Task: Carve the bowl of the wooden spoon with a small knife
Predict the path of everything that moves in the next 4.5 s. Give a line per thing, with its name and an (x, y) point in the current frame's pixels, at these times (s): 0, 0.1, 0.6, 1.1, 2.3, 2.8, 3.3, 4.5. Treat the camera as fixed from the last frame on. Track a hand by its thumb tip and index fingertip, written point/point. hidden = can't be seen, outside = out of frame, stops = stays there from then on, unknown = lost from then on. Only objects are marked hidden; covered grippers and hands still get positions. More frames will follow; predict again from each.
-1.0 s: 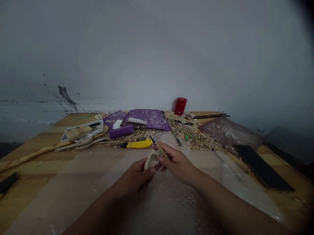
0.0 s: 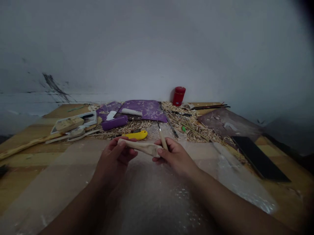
wooden spoon: (142, 148) (139, 149) (123, 152) (122, 150) (124, 151) (121, 150) (120, 151) (134, 182)
small wooden-handled carving knife: (163, 140) (161, 142) (153, 153) (142, 164) (138, 167) (136, 167) (135, 167) (156, 148)
left hand: (129, 143)/(130, 140) (130, 144)/(133, 142) (119, 140)/(128, 148) (125, 142)/(128, 147) (127, 140)/(128, 148) (123, 139)/(125, 147) (123, 139)/(125, 147) (150, 166)/(152, 177)
right hand: (159, 148)/(159, 145) (154, 153)/(154, 149) (156, 164)/(148, 151) (163, 174)/(147, 163) (156, 178)/(144, 168) (154, 178)/(142, 168) (152, 177)/(141, 167) (154, 157)/(152, 146)

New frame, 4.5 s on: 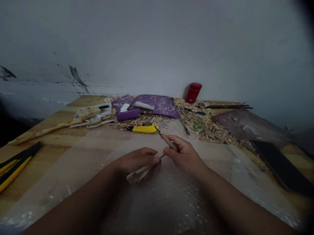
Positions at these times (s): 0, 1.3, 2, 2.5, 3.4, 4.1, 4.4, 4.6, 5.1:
wooden spoon: (145, 170) (144, 137) (141, 142) (142, 141) (141, 143) (143, 142) (145, 144) (143, 143) (141, 141)
small wooden-handled carving knife: (167, 141) (154, 142) (149, 150) (151, 147) (148, 150) (151, 151) (153, 152) (149, 151) (148, 148)
left hand: (160, 157)/(161, 168) (153, 150)/(151, 144) (151, 146)/(147, 147) (154, 145)/(150, 146) (155, 147)/(148, 149) (155, 154)/(151, 149) (158, 152)/(151, 151) (157, 151)/(150, 150) (155, 148)/(148, 148)
right hand: (165, 149)/(162, 139) (169, 158)/(157, 144) (166, 166)/(153, 151) (166, 162)/(154, 147) (162, 167)/(152, 154) (169, 164)/(154, 152) (170, 165)/(156, 152) (165, 165)/(153, 152) (159, 162)/(149, 149)

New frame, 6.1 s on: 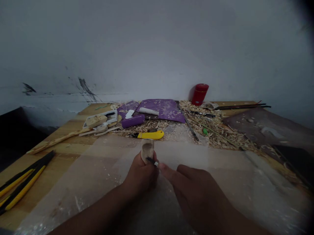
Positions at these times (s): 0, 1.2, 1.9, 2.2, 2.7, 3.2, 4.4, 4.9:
small wooden-handled carving knife: (156, 164) (154, 160) (152, 161) (153, 161) (155, 164) (153, 163) (154, 164) (146, 162)
left hand: (160, 165)/(153, 160) (158, 162)/(153, 157) (160, 162)/(153, 161) (164, 160)/(156, 163) (159, 168)/(153, 161) (161, 165)/(153, 163) (156, 168)/(156, 162) (157, 158)/(153, 165)
right hand: (176, 181)/(160, 166) (171, 177)/(156, 161) (169, 181)/(155, 164) (165, 179)/(152, 161) (170, 181)/(155, 162) (167, 181)/(152, 165) (168, 183)/(153, 164) (163, 188)/(151, 181)

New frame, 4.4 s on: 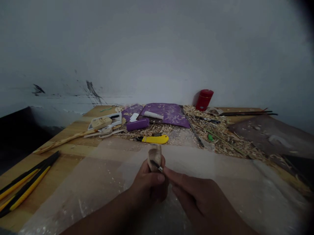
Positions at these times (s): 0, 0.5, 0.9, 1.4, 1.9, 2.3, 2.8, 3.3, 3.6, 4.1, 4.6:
wooden spoon: (155, 159) (150, 160) (148, 159) (153, 163) (150, 159) (152, 158) (152, 158) (150, 156) stops
small wooden-handled carving knife: (161, 170) (152, 168) (149, 167) (160, 174) (154, 169) (158, 167) (155, 164) (154, 161) (155, 161) (155, 160) (156, 157)
left hand: (163, 174)/(162, 167) (164, 164)/(160, 171) (163, 163)/(157, 169) (170, 178)/(162, 173) (166, 166)/(159, 172) (171, 166)/(160, 167) (163, 160)/(159, 169) (163, 158)/(158, 164) (164, 161)/(158, 164) (159, 161)/(157, 163) (163, 159)/(160, 163)
right hand: (176, 190)/(160, 170) (171, 195)/(157, 187) (165, 191)/(151, 182) (178, 194)/(166, 195) (168, 191)/(159, 193) (173, 183)/(161, 173) (177, 194)/(164, 175) (175, 189)/(162, 170) (181, 191)/(166, 171) (175, 193)/(165, 172) (177, 183)/(164, 167)

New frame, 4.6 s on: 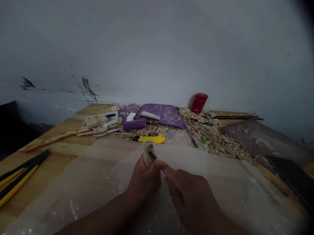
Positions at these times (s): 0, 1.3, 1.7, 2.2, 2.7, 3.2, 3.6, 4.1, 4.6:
wooden spoon: (149, 155) (138, 138) (158, 139) (146, 136) (158, 144) (158, 144) (160, 145) (162, 149) (162, 151)
small wooden-handled carving knife: (154, 157) (177, 149) (178, 153) (177, 150) (198, 144) (189, 164) (183, 150) (169, 157) (172, 159)
left hand: (160, 158)/(157, 162) (150, 145)/(146, 144) (174, 143)/(167, 141) (159, 138)/(157, 143) (168, 150)/(164, 152) (169, 152)/(166, 153) (172, 151)/(169, 154) (172, 155)/(170, 159) (173, 156)/(168, 159)
right hand: (173, 181)/(161, 166) (175, 155)/(174, 150) (176, 158)/(177, 159) (178, 159)/(175, 154) (197, 153)/(195, 141) (188, 167)/(186, 170) (183, 159)/(178, 152) (190, 176)/(173, 158) (196, 183)/(176, 159)

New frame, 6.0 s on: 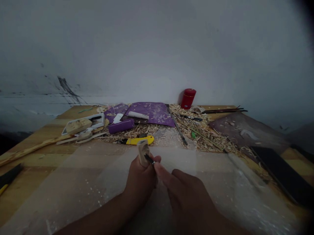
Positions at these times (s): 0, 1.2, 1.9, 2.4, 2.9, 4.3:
small wooden-handled carving knife: (153, 163) (155, 162) (154, 164) (160, 157) (157, 163) (155, 164)
right hand: (171, 186)/(156, 167) (173, 182)/(158, 166) (173, 185)/(160, 161) (176, 177)/(162, 161) (177, 186)/(161, 166) (175, 186)/(160, 169)

